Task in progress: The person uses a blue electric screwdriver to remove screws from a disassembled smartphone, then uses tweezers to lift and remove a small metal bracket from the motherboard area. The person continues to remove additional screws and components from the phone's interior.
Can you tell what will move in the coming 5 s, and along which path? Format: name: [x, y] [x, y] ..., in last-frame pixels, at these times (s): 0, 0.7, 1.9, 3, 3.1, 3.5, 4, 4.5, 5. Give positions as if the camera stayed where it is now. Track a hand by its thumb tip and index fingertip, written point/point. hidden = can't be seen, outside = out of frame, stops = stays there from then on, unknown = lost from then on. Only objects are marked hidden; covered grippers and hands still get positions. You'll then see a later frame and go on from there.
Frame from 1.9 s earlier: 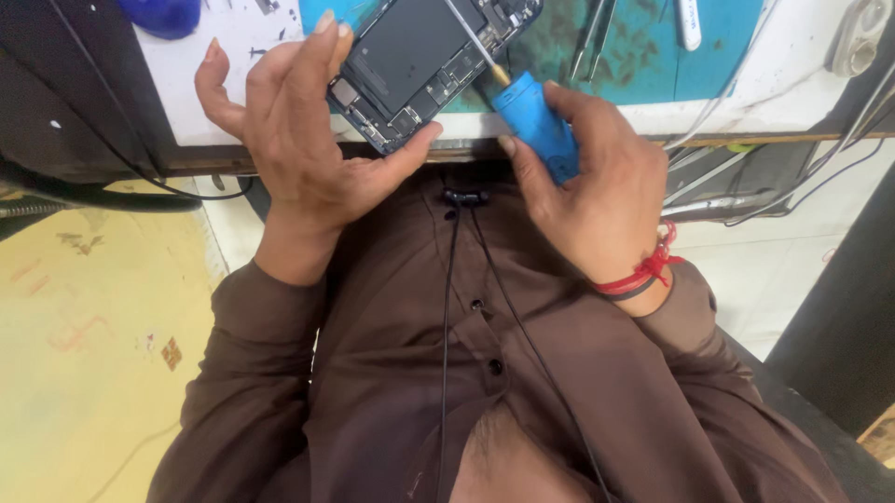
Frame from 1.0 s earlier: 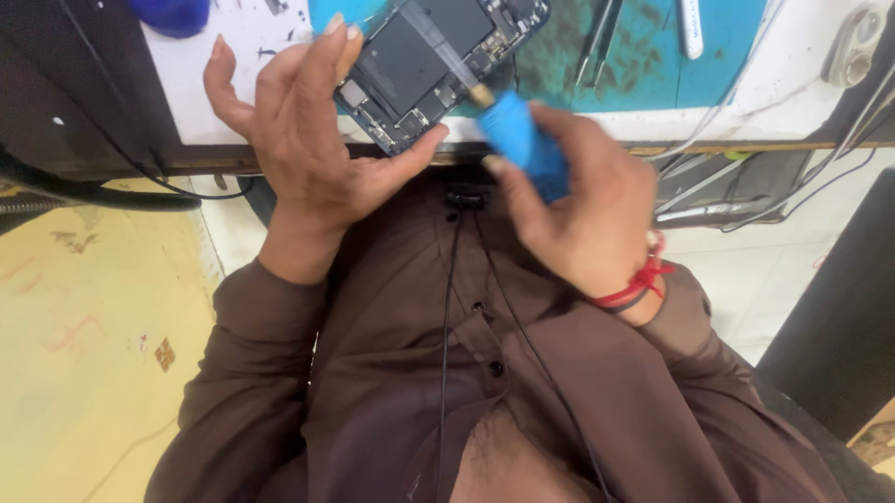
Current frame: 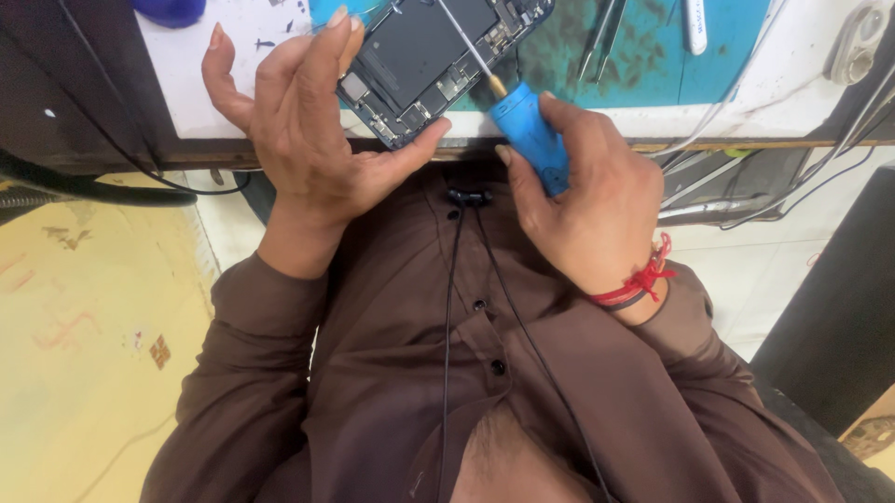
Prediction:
blue electric screwdriver: [533, 136] [546, 127] [529, 132] [518, 138] [518, 138] [512, 144] [503, 150] [494, 156] [488, 160]
left hand: [413, 129]/[341, 31] [413, 131]/[340, 30] [410, 131]/[343, 28] [410, 130]/[338, 33] [412, 131]/[340, 34] [412, 130]/[334, 30] [415, 130]/[333, 28] [416, 131]/[325, 25] [414, 128]/[323, 17]
right hand: [509, 153]/[546, 101] [520, 141]/[559, 101] [507, 148]/[544, 97] [501, 156]/[531, 102] [498, 157]/[528, 102] [496, 165]/[523, 106] [492, 172]/[511, 115] [484, 178]/[504, 123] [479, 183]/[498, 131]

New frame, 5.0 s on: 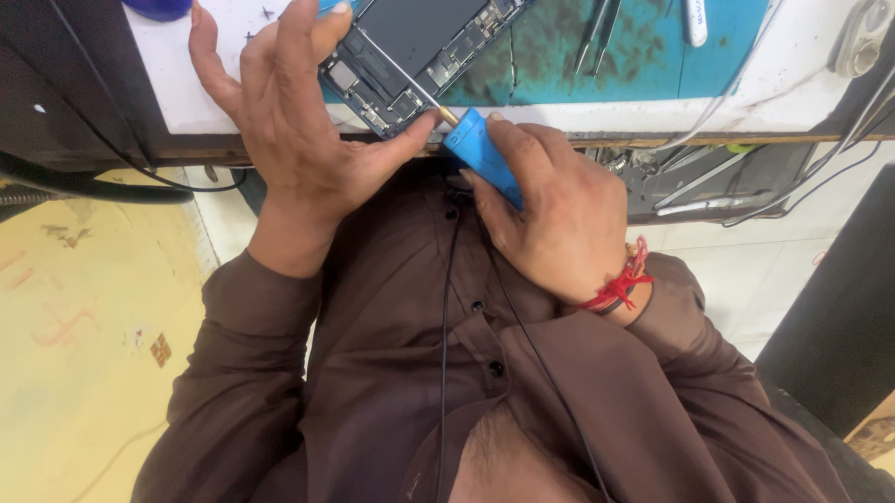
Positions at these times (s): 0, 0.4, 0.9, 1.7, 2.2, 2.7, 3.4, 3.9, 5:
opened smartphone: [421, 35] [421, 33] [422, 33] [428, 34] [431, 36] [431, 36] [432, 35] [431, 34] [455, 49]
blue electric screwdriver: [485, 155] [476, 161] [471, 160] [499, 82] [496, 75] [500, 80] [519, 98] [533, 112] [802, 33]
metal tweezers: [601, 21] [601, 21] [601, 21] [601, 21] [601, 21] [601, 21] [601, 21] [601, 21] outside
left hand: [410, 122]/[315, 8] [406, 120]/[311, 8] [411, 125]/outside [410, 130]/outside [410, 130]/outside [410, 129]/[300, 2] [410, 129]/[307, 2] [411, 126]/[308, 1] [418, 126]/[388, 14]
right hand: [476, 179]/[495, 125] [468, 186]/[484, 130] [464, 190]/[473, 128] [513, 115]/[506, 61] [536, 96]/[504, 51] [548, 96]/[505, 56] [549, 108]/[518, 72] [569, 119]/[526, 81] [637, 5]/[654, 18]

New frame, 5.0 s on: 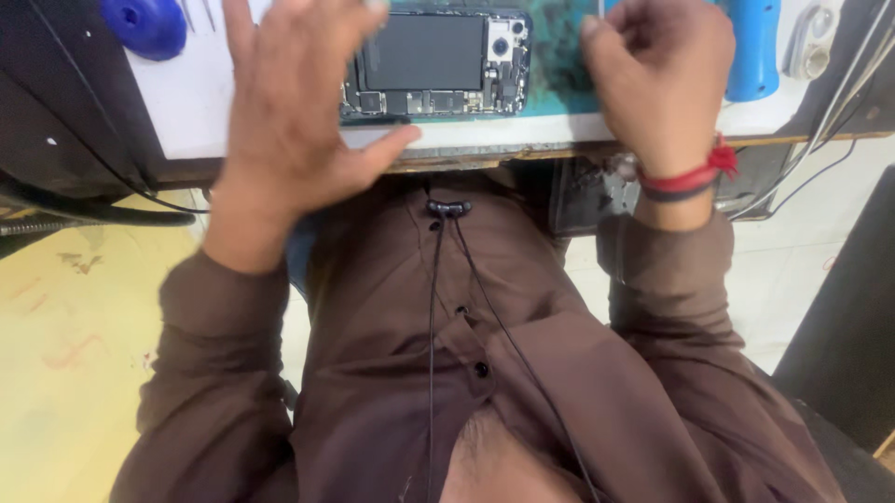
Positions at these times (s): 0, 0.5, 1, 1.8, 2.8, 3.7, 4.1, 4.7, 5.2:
opened smartphone: [427, 63] [419, 55] [413, 57] [356, 57] [340, 63] [412, 64] [412, 64] [414, 68] [425, 68]
metal tweezers: [601, 8] [567, 76] [544, 61] [450, 47] [396, 45] [600, 112] [626, 108] [591, 96] [582, 117]
left hand: [397, 135]/[360, 31] [453, 138]/[449, 85] [454, 134]/[447, 81] [447, 140]/[435, 105] [444, 139]/[432, 112] [391, 186]/[367, 195] [378, 203]/[359, 172] [396, 138]/[342, 15] [401, 141]/[348, 23]
right hand: [592, 17]/[609, 27] [515, 55]/[529, 43] [492, 33]/[502, 29] [388, 22]/[388, 20] [351, 79]/[352, 63] [572, 116]/[573, 108] [577, 84]/[587, 73] [551, 62]/[562, 46] [555, 81]/[562, 68]

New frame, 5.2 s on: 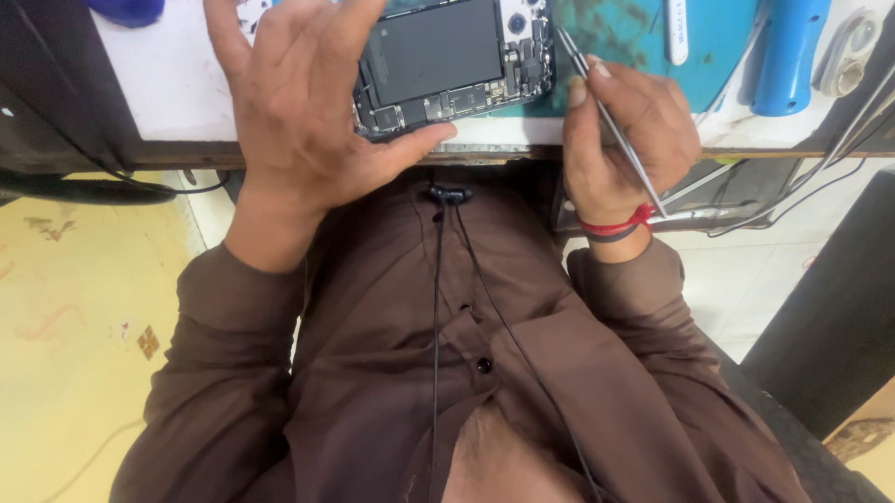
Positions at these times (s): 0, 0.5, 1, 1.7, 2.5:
metal tweezers: [613, 126] [613, 153] [603, 154] [592, 149] [590, 134]
left hand: [414, 136]/[368, 7] [431, 132]/[375, 30] [435, 129]/[383, 39] [442, 142]/[406, 8] [436, 138]/[411, 19]
right hand: [583, 81]/[594, 70] [582, 103]/[595, 100] [575, 108]/[589, 104] [569, 104]/[580, 100] [559, 70]/[569, 55]

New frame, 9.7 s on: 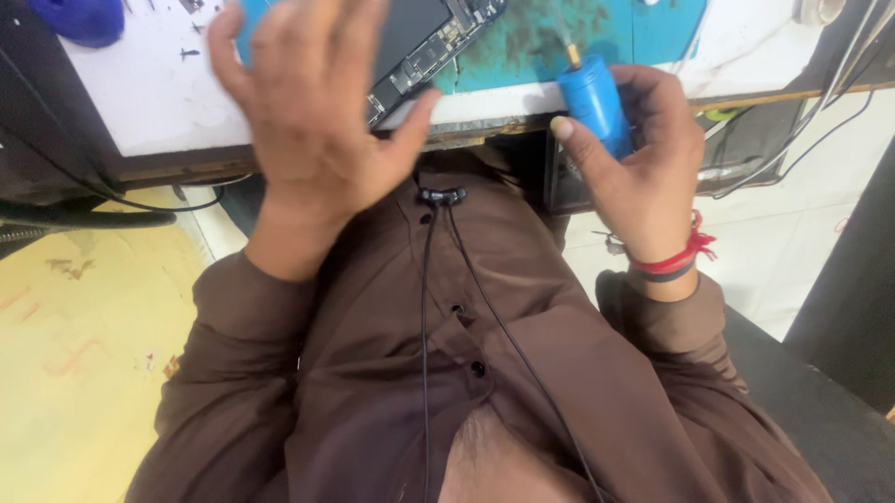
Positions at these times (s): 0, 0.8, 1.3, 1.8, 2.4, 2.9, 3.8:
opened smartphone: [408, 34] [368, 34] stops
blue electric screwdriver: [597, 112] [567, 107] [564, 108] [569, 123] [570, 119] [557, 98] [546, 83]
left hand: [411, 106]/[373, 3] [432, 49]/outside [426, 46]/outside [421, 44]/outside [429, 48]/outside [427, 49]/outside [447, 43]/outside
right hand: [560, 120]/[609, 82] [546, 124]/[594, 89] [545, 125]/[589, 93] [553, 136]/[592, 106] [554, 131]/[599, 102] [545, 115]/[593, 80] [539, 105]/[578, 67]

